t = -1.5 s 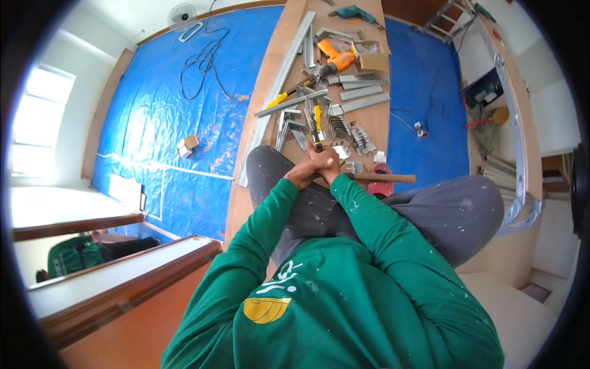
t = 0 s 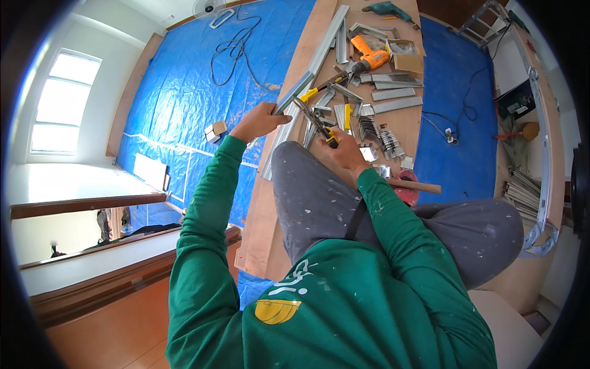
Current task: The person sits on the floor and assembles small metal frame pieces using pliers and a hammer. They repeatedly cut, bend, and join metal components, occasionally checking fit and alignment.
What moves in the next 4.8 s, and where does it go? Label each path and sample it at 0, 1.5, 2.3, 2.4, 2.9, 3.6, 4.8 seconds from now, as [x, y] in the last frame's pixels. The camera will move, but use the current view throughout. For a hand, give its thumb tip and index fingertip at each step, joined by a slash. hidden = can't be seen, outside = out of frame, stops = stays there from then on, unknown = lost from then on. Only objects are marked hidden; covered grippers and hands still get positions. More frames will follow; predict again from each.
yellow and black tin snips: [322, 130] [323, 130] [335, 132] [336, 133] [328, 124] [310, 129] [330, 154]
short metal channel piece: [290, 97] [291, 114] [282, 137] [283, 139] [282, 111] [260, 120] [305, 122]
left hand: [290, 118]/[276, 122] [284, 148]/[275, 102] [273, 173]/[269, 118] [274, 174]/[270, 119] [272, 148]/[266, 108] [259, 127]/[263, 114] [297, 140]/[293, 140]
right hand: [318, 141]/[326, 138] [315, 134]/[318, 112] [326, 134]/[321, 114] [326, 134]/[321, 116] [319, 130]/[319, 116] [312, 143]/[320, 134] [331, 172]/[346, 170]

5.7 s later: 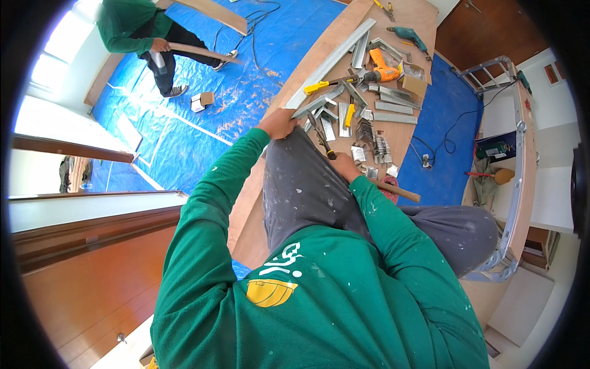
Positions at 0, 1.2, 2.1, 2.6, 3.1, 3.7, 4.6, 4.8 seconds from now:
yellow and black tin snips: [324, 143] [349, 121] [341, 128] [354, 121] [349, 135] [341, 153] stops
short metal channel piece: [313, 104] [338, 87] [338, 87] [339, 80] [320, 77] [347, 99] [356, 103] [353, 93]
left hand: [298, 120]/[295, 118] [348, 131]/[336, 121] [348, 151]/[336, 150] [325, 90]/[318, 74] [313, 93]/[304, 89] [333, 109]/[328, 114] [345, 115]/[336, 124] [344, 104]/[332, 111]
right hand: [319, 157]/[331, 162] [332, 131]/[337, 143] [325, 134]/[329, 147] [334, 130]/[345, 137] [330, 147]/[346, 143] [332, 172]/[349, 152] [356, 104]/[356, 97] [354, 96]/[363, 90]

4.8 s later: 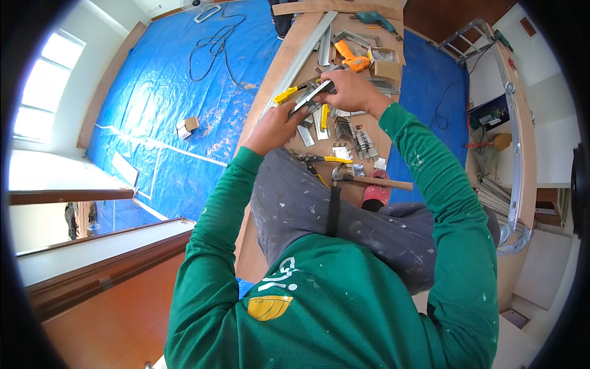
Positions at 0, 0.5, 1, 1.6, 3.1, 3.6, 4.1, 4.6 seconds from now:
short metal channel piece: [309, 99] [324, 86] [332, 80] [329, 109] [351, 62] [358, 20] outside outside
left hand: [307, 111]/[298, 120] [322, 94]/[309, 101] [332, 91]/[319, 100] [337, 108]/[334, 118] [346, 92]/[343, 75] [344, 46]/[354, 52] [356, 8]/[366, 19] [344, 0]/[362, 10]
right hand: [316, 100]/[325, 90] [332, 86]/[340, 74] [341, 82]/[350, 74] [341, 92]/[350, 84] [363, 73]/[365, 63] [376, 33]/[381, 22] outside outside

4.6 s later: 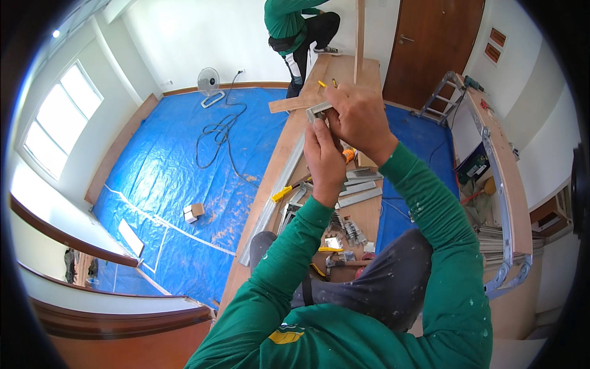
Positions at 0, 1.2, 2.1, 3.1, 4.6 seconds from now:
short metal channel piece: [315, 111] [331, 174] [311, 182] [320, 233] [311, 235]
left hand: [317, 121]/[333, 125] [330, 197]/[314, 186] [329, 198]/[316, 200] [310, 251]/[311, 238] [298, 246]/[287, 230]
right hand: [326, 109]/[334, 102] [338, 169]/[339, 158] [352, 179]/[337, 142] [336, 242]/[329, 233] [324, 242]/[322, 224]

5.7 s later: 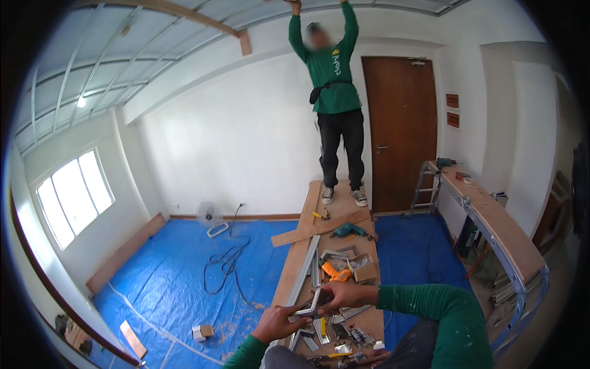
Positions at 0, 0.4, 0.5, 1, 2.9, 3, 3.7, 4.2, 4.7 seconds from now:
yellow and black tin snips: [327, 357] [327, 357] [327, 357] [327, 357] [327, 357] [327, 357] [327, 357] [327, 357] [315, 360]
short metal channel piece: [312, 306] [308, 287] [304, 285] [314, 269] [324, 266] [324, 276] [290, 355] [289, 350] [281, 349]
left hand: [310, 321]/[298, 316] [309, 300]/[295, 296] [308, 299]/[295, 295] [314, 281]/[300, 280] [323, 277]/[307, 270] [320, 294]/[303, 290] [299, 357]/[290, 364] [293, 350]/[290, 360] [290, 349]/[285, 357]
right hand: [318, 313]/[314, 306] [312, 296]/[314, 284] [310, 295]/[312, 283] [314, 276]/[324, 263] [343, 257]/[339, 255] [342, 265]/[335, 257] outside/[360, 364] [354, 366]/[352, 356] outside/[328, 364]

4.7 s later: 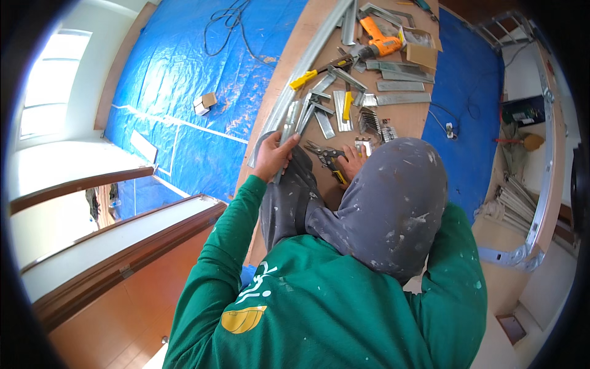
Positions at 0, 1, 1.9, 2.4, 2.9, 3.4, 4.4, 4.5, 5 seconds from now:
yellow and black tin snips: [329, 159] [356, 97] [356, 151] [356, 144] [353, 148] [355, 142] [358, 142] [359, 143] [353, 150]
short metal channel piece: [287, 135] [262, 104] [264, 99] [278, 92] [290, 94] [301, 95] [311, 101] stops
left hand: [299, 136]/[291, 147] [287, 109]/[273, 101] [292, 119]/[275, 106] [296, 120]/[270, 103] [303, 124]/[278, 103] [308, 131]/[286, 108] [315, 140]/[296, 115] stops
right hand: [342, 184]/[342, 158] [389, 121]/[361, 76] [404, 154]/[367, 102] [399, 152]/[369, 105] [398, 156]/[367, 109] [378, 153]/[380, 132] [373, 151]/[380, 133] [372, 152]/[383, 137] [370, 159]/[378, 146]

